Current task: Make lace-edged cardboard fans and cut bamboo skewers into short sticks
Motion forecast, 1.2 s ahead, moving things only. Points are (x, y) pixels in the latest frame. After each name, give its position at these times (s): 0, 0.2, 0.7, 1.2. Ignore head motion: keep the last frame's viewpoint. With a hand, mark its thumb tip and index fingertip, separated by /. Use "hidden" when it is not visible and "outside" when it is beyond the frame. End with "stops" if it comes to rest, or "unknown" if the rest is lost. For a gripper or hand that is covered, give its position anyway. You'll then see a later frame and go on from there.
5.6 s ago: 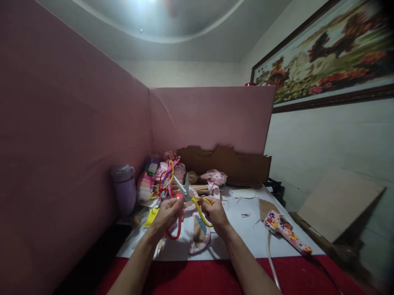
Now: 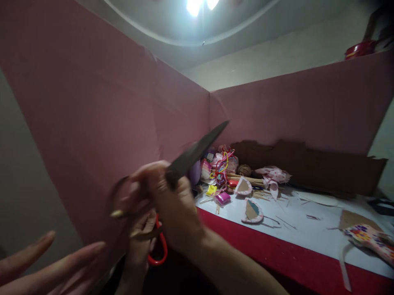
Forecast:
large gold-handled scissors: (172, 173) (225, 170) (199, 205) (204, 198)
right hand: (145, 170)/(125, 182) (201, 174)/(198, 174) (179, 207)/(182, 214) (184, 203)/(189, 208)

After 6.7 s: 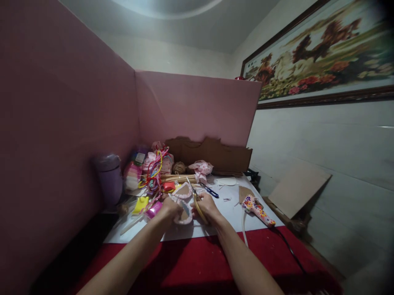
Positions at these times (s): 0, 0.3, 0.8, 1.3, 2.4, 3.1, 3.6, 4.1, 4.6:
large gold-handled scissors: (196, 199) (209, 197) (207, 190) (214, 201) stops
fabric-edged cardboard half circle with blue patch: hidden (183, 206) (185, 195) (187, 206) (183, 210) stops
right hand: (190, 202)/(193, 199) (211, 200)/(212, 197) (207, 193)/(204, 191) (185, 192)/(187, 197) (182, 195)/(183, 201) stops

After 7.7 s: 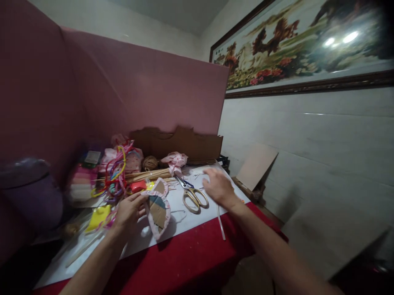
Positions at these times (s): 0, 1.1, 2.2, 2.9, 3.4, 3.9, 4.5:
fabric-edged cardboard half circle with blue patch: (158, 214) (163, 220) (164, 228) stops
floral hot glue gun: hidden (209, 190) (178, 205) (178, 204) (178, 204) (178, 204) (181, 202)
left hand: (150, 197)/(149, 194) (158, 201)/(157, 200) (160, 202)/(164, 200) stops
right hand: (205, 180)/(202, 176) (207, 195)/(212, 212) (172, 208)/(177, 226) (172, 208)/(178, 226) (172, 208)/(173, 222) (173, 206)/(173, 223) (177, 200)/(174, 215)

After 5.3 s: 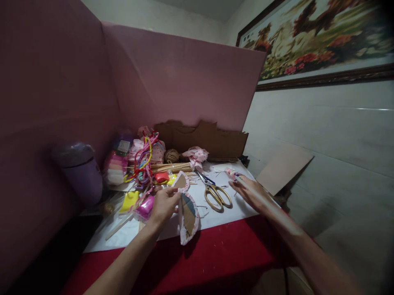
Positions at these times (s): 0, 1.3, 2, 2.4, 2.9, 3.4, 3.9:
fabric-edged cardboard half circle with blue patch: (188, 217) (184, 221) (187, 221) (188, 220) (189, 221) (197, 217) (189, 179)

